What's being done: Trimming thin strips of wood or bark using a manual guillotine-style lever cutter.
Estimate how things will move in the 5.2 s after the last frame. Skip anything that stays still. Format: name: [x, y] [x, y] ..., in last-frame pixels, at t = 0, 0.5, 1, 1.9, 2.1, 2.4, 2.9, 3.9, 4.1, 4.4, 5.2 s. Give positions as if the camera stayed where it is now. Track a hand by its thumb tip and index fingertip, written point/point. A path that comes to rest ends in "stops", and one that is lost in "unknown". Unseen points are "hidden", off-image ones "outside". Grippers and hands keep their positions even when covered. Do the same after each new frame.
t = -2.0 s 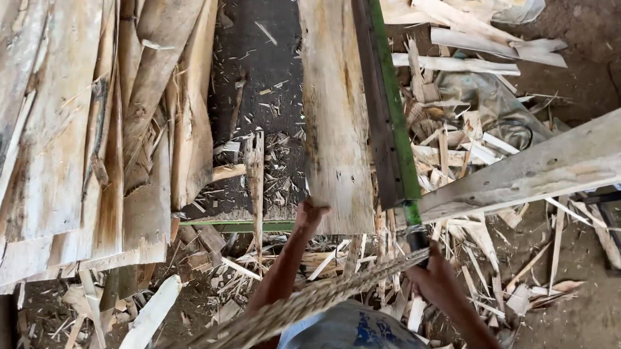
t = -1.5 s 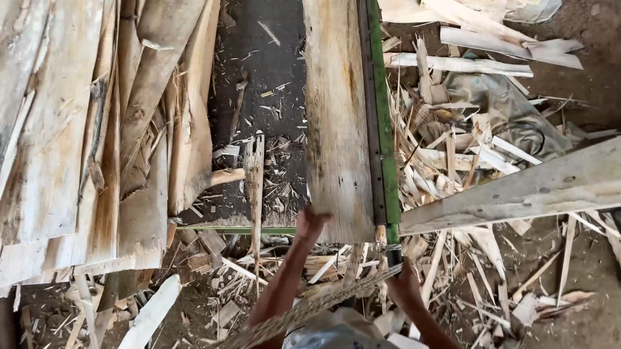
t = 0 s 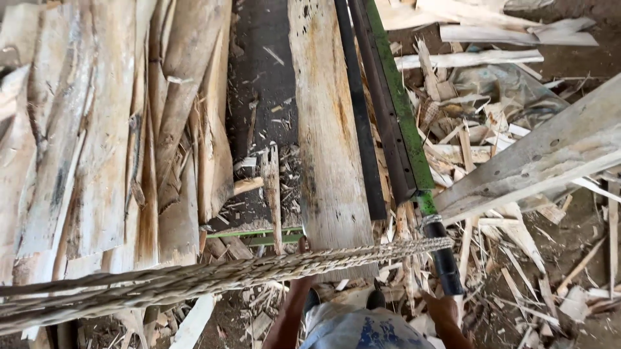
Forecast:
long pale wood veneer strip: [328, 121] [329, 118] [340, 99] [341, 115] [346, 119] [341, 126] [348, 123] [345, 106] [347, 106] [342, 101] [341, 98]
green cutter blade lever with black handle: [398, 121] [399, 106] [399, 106] [403, 112] [404, 115] [396, 111] [396, 110] [391, 115] [389, 119] [391, 112] [383, 121]
left hand: [309, 266]/[285, 245] [378, 201]/[343, 184] [348, 190]/[339, 166] [343, 232]/[329, 213] [348, 227]/[330, 207] [335, 225]/[322, 210] [346, 230]/[327, 206] [344, 195]/[340, 185] [338, 190]/[333, 177] [332, 179]/[330, 167] [343, 190]/[329, 169]
right hand: [421, 289]/[437, 287] [361, 254]/[367, 247] [340, 256]/[355, 230] [447, 248]/[461, 233] [431, 248]/[437, 222] [418, 245]/[421, 219] [419, 233]/[430, 206] [412, 242]/[425, 212] [409, 247]/[420, 222] [416, 237]/[429, 208] [397, 244]/[409, 226]

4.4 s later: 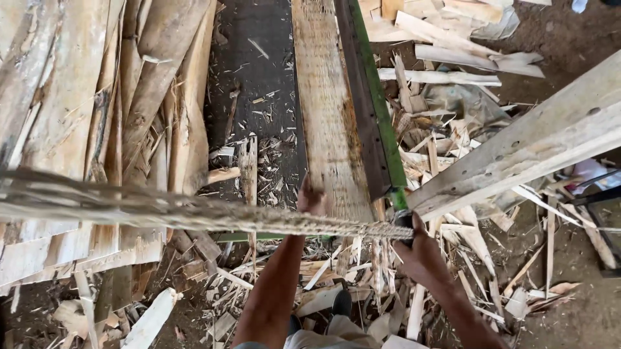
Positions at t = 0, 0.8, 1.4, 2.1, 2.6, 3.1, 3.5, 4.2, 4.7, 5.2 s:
long pale wood veneer strip: [328, 102] [324, 96] [305, 119] [270, 142] [240, 178] [218, 184] [162, 186] [201, 153] [204, 142] [208, 140]
green cutter blade lever with black handle: [376, 116] [366, 125] [378, 119] [380, 111] [383, 108] [378, 117] [383, 119] [373, 126] stops
left hand: [313, 180]/[311, 167] [324, 191]/[311, 169] [283, 222]/[281, 203] [256, 218]/[265, 215] [201, 257]/[213, 246] [209, 212]/[213, 209] [170, 206]/[171, 209] [201, 170]/[190, 174] [210, 165]/[198, 164] [211, 164]/[195, 168]
right hand: [396, 240]/[409, 212] [375, 247]/[387, 230] [390, 242]/[403, 220] [395, 240]/[410, 218] [399, 237]/[412, 218] [399, 248]/[409, 226] [405, 249]/[409, 230] [407, 253]/[411, 226] [413, 257]/[411, 228] [406, 255]/[410, 231]

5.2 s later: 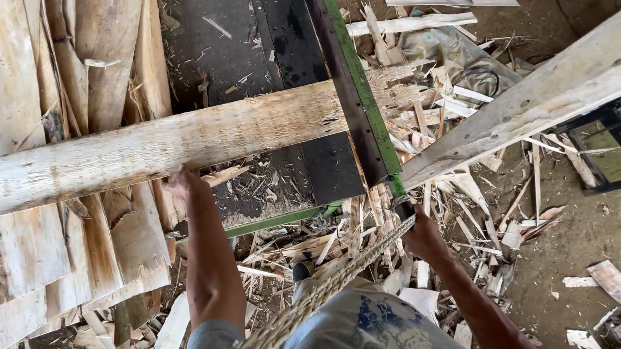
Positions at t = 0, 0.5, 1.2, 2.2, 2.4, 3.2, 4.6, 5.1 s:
long pale wood veneer strip: [175, 143] [169, 142] [169, 142] [151, 141] [158, 147] [169, 135] [165, 141] [238, 147]
green cutter blade lever with black handle: [359, 97] [366, 94] [358, 104] [357, 92] [355, 95] [362, 99] [350, 85] [365, 84]
left hand: [184, 166]/[168, 173] [372, 185]/[382, 176] [432, 222]/[411, 220] [260, 141]/[245, 148] [270, 140]/[261, 142] [402, 167]/[408, 159] [252, 135]/[243, 141] [258, 190]/[251, 180]
right hand: [407, 235]/[408, 209] [425, 224]/[411, 219] [389, 237]/[390, 234] [404, 236]/[407, 207] [403, 233]/[404, 207] [399, 226]/[401, 206] [397, 232]/[403, 213] [389, 234]/[389, 236]

